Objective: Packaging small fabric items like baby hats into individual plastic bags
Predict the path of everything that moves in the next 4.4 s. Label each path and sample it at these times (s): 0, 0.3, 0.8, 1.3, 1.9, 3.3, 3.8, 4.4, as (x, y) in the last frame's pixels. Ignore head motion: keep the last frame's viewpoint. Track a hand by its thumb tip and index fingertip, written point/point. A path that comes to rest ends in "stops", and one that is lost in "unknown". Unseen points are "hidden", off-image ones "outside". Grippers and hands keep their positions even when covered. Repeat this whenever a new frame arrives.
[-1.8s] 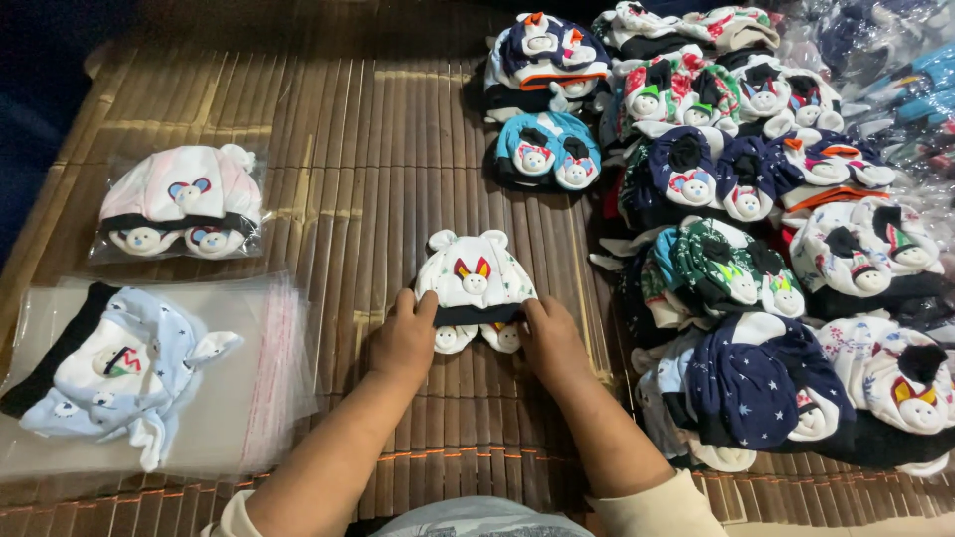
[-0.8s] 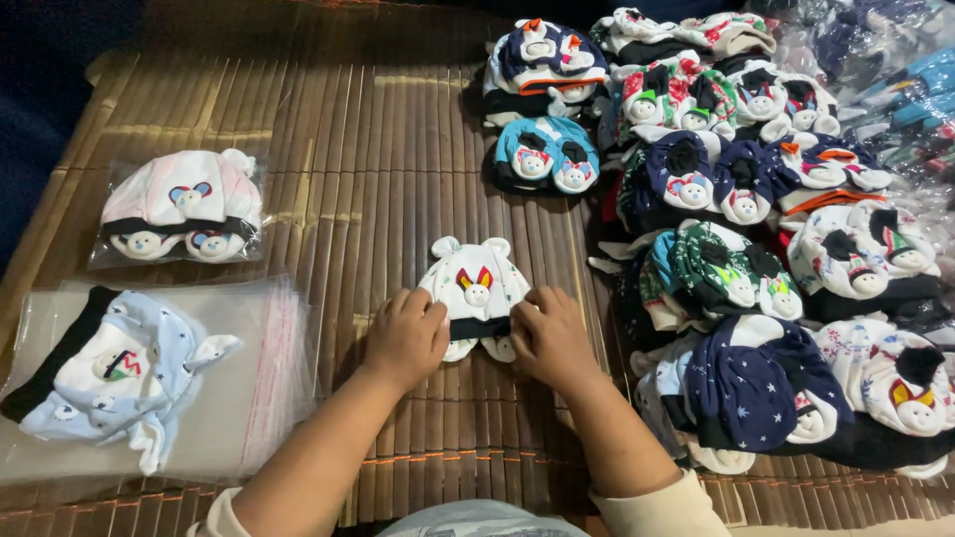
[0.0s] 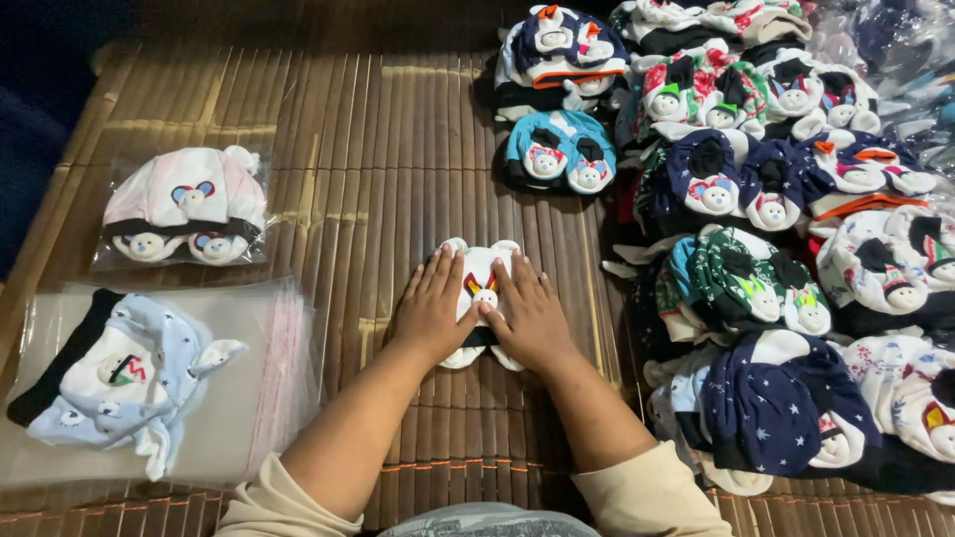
white baby hat and booties set with black brim: (482, 303) (471, 306) (461, 303) (468, 307) (468, 307) (474, 296) (518, 302) (540, 314)
clear plastic bag: hidden hidden hidden (160, 380) (171, 374) (416, 294) (401, 295) (414, 276)
left hand: (477, 307)/(459, 254) (438, 323)/(413, 278) (254, 405)/(223, 366) (251, 391)/(236, 352) (255, 376)/(218, 343) (405, 311)/(389, 276) (404, 315)/(399, 273) (470, 329)/(467, 290)
right hand: (482, 308)/(497, 260) (503, 300)/(516, 267) (469, 322)/(465, 298) (282, 394)/(265, 351) (296, 328)/(279, 331) (507, 313)/(538, 306) (561, 306)/(575, 290) (562, 316)/(595, 308)

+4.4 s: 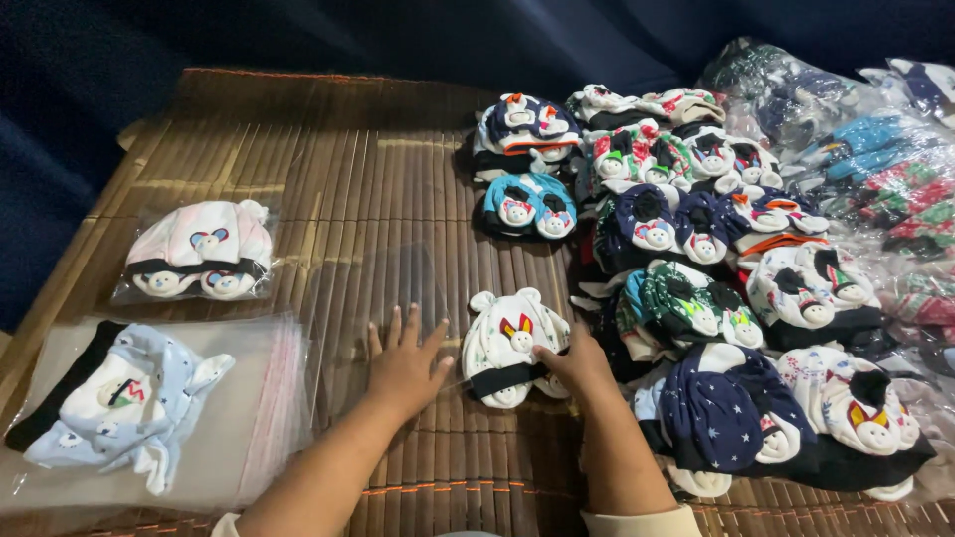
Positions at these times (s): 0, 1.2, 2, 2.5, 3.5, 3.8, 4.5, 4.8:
white baby hat and booties set with black brim: (516, 348) (507, 326) (506, 325) (535, 330) (489, 378) (497, 367) (489, 358) (487, 348)
clear plastic bag: (395, 310) (382, 334) (392, 328) (411, 294) (428, 293) (425, 293) (435, 301) (445, 301)
left hand: (449, 360)/(445, 324) (486, 375)/(496, 357) (388, 412)/(392, 359) (429, 348)/(421, 322) (417, 350)/(424, 339) (424, 354)/(425, 343) (442, 357)/(446, 335) (460, 352)/(456, 309)
right hand: (536, 348)/(568, 340) (503, 394)/(500, 341) (515, 377)/(516, 341) (558, 374)/(563, 336) (524, 415)/(515, 376) (528, 400)/(529, 364) (509, 402)/(530, 357) (493, 395)/(523, 356)

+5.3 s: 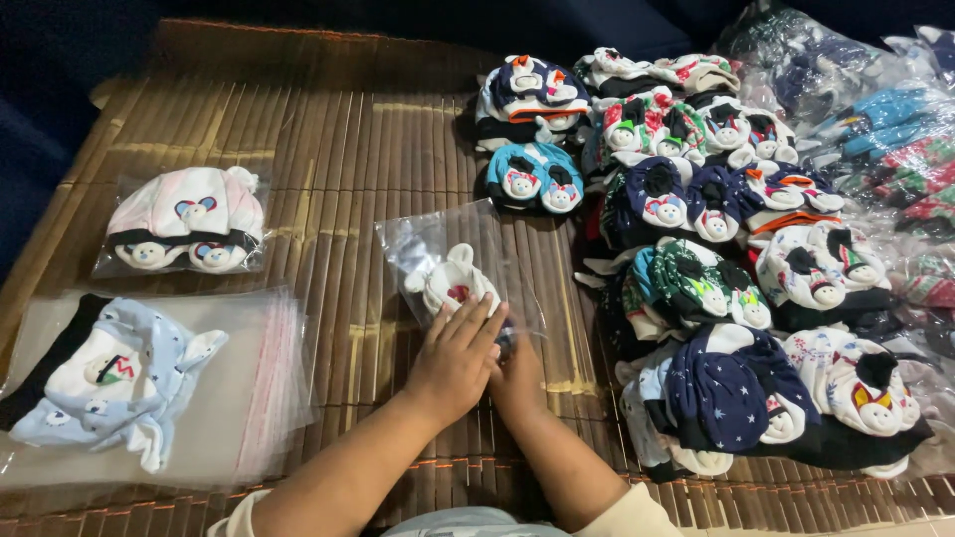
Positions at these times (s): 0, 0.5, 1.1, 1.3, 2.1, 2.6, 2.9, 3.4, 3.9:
white baby hat and booties set with black brim: (460, 295) (456, 296) (462, 301) (462, 300) (441, 272) (437, 278) (437, 278) (447, 275) (460, 309)
clear plastic bag: (457, 280) (467, 290) (465, 300) (464, 300) (448, 283) (446, 294) (442, 298) (451, 295) (460, 336)
left hand: (498, 349)/(507, 305) (500, 360)/(508, 318) (493, 346)/(501, 304) (498, 350)/(509, 313) (504, 360)/(516, 327) (460, 374)/(475, 337) (402, 334)/(400, 303) (394, 318)/(367, 297) (401, 321)/(393, 291)
right hand: (486, 354)/(506, 318) (478, 361)/(500, 326) (489, 363)/(501, 330) (478, 381)/(481, 347) (442, 323)/(435, 284) (480, 402)/(466, 377) (536, 318)/(529, 321) (516, 310)/(518, 313) (530, 319)/(540, 324)

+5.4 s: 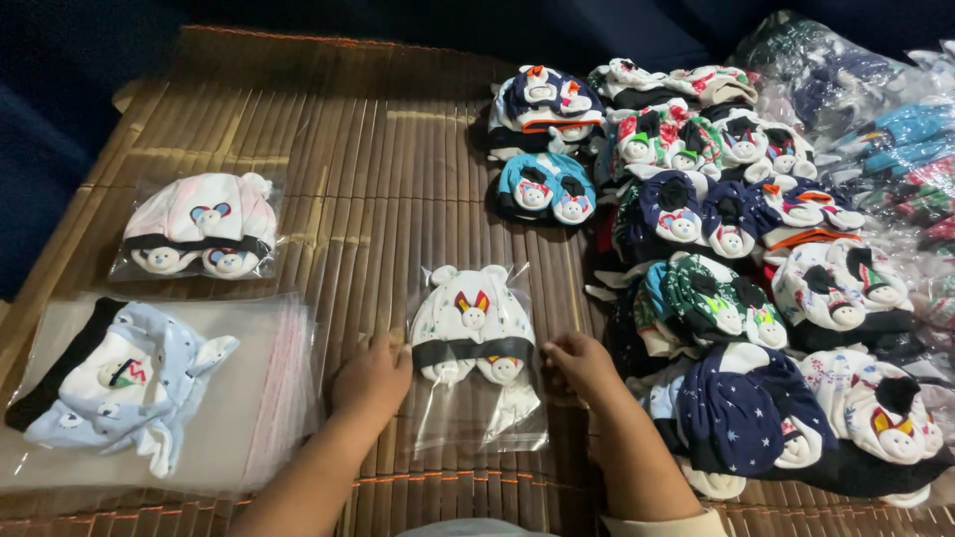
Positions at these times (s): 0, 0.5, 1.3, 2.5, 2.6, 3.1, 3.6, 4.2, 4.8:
clear plastic bag: (475, 351) (472, 348) (472, 347) (477, 313) (477, 310) (481, 310) (479, 309) (471, 311) (471, 312)
left hand: (407, 347)/(395, 343) (404, 381)/(407, 380) (409, 384)/(409, 376) (407, 347)/(408, 344) (413, 347)/(411, 344) (419, 356)/(419, 354) (419, 349)/(410, 351) (409, 318)/(402, 327) (410, 323)/(402, 330)
right hand: (545, 350)/(550, 350) (541, 376)/(544, 374) (541, 379)/(539, 377) (548, 352)/(550, 348) (550, 350)/(552, 345) (546, 358)/(546, 349) (548, 351)/(553, 356) (535, 318)/(536, 327) (534, 325)/(534, 326)

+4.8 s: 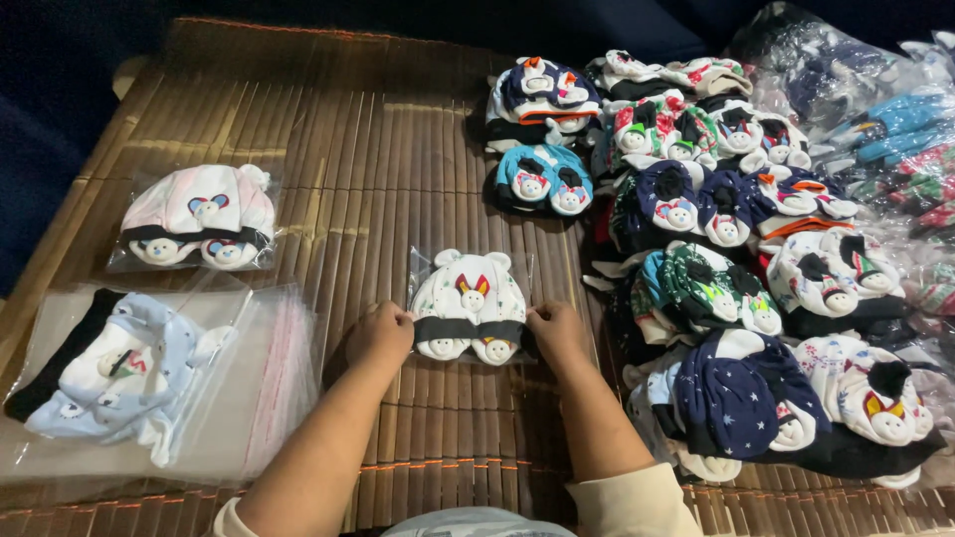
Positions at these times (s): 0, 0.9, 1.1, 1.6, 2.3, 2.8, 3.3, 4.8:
white baby hat and booties set with black brim: (469, 306) (487, 309) stops
left hand: (408, 317)/(399, 324) (482, 300)/(483, 261) (484, 306)/(482, 267) (482, 307)/(482, 267) (482, 304)/(481, 267) (484, 304)/(483, 268) (483, 303)/(482, 268) (448, 278)/(433, 243)
right hand: (531, 317)/(531, 319) (494, 295)/(502, 264) (493, 304)/(497, 269) (490, 305)/(495, 269) (491, 300)/(495, 269) (492, 299)/(496, 270) (491, 300)/(494, 272) (503, 281)/(520, 252)

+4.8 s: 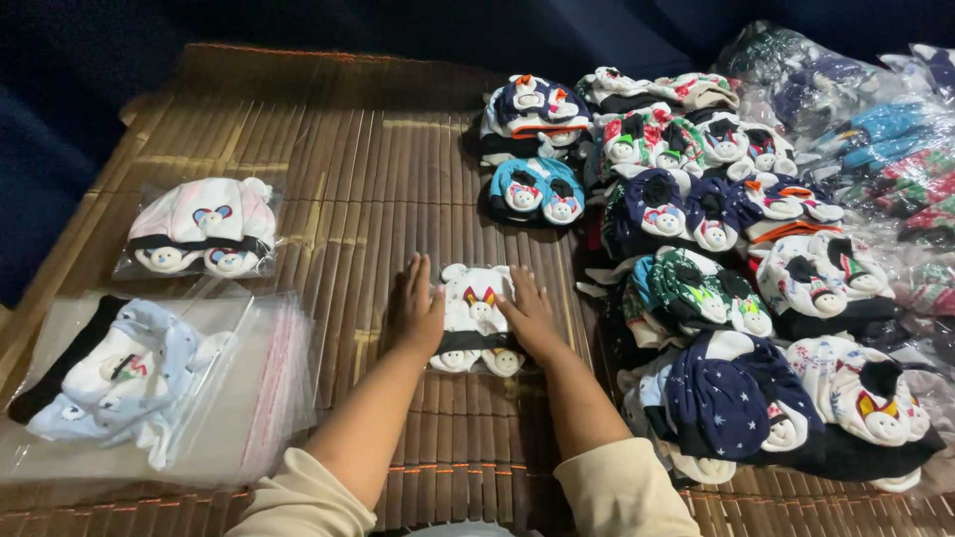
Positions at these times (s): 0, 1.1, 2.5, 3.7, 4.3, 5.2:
white baby hat and booties set with black brim: (477, 318) (462, 345) (214, 224) (202, 222) stops
clear plastic bag: (477, 318) (462, 345) (213, 226) (202, 224) stops
left hand: (441, 291)/(426, 257) (421, 346)/(427, 344) (182, 223)/(161, 195) (213, 287)/(203, 224) (363, 273)/(354, 223) (451, 324)/(442, 292)
right hand: (494, 293)/(511, 265) (470, 409)/(460, 363) (464, 426)/(463, 375) (466, 424)/(465, 373) (469, 422)/(468, 373) (525, 241)/(536, 198)

